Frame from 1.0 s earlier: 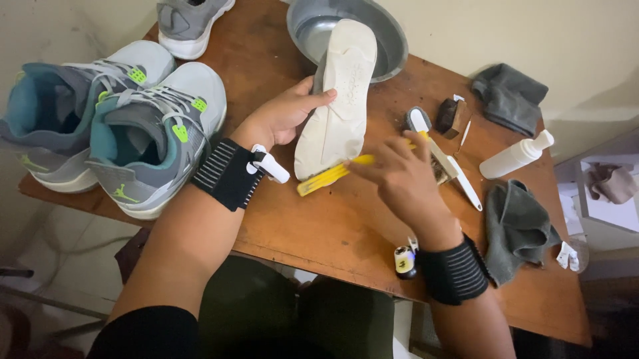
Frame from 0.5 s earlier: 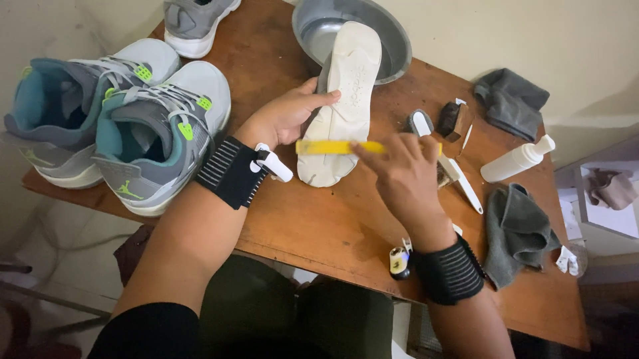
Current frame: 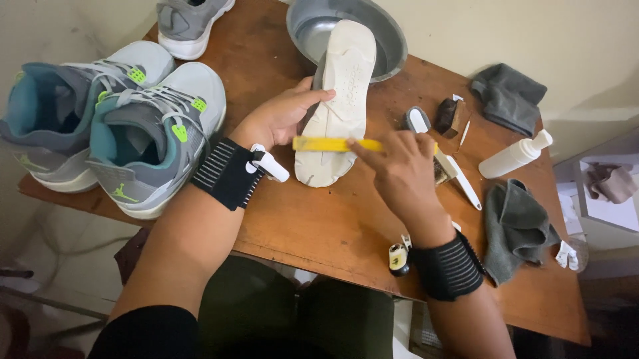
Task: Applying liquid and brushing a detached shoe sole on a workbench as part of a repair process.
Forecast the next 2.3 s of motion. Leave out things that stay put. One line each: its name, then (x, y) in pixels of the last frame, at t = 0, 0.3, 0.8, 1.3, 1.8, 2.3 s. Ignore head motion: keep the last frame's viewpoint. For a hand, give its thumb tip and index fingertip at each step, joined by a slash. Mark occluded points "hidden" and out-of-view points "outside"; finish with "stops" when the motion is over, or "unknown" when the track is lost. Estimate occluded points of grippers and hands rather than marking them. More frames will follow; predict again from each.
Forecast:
yellow-handled brush: (359, 146) (382, 129) (387, 129) (373, 140) (417, 129) (397, 157)
right hand: (381, 154)/(356, 145) (405, 146)/(389, 139) (415, 144)/(394, 141) (408, 139)/(379, 137) (455, 166)/(438, 159) (418, 180)/(414, 175)

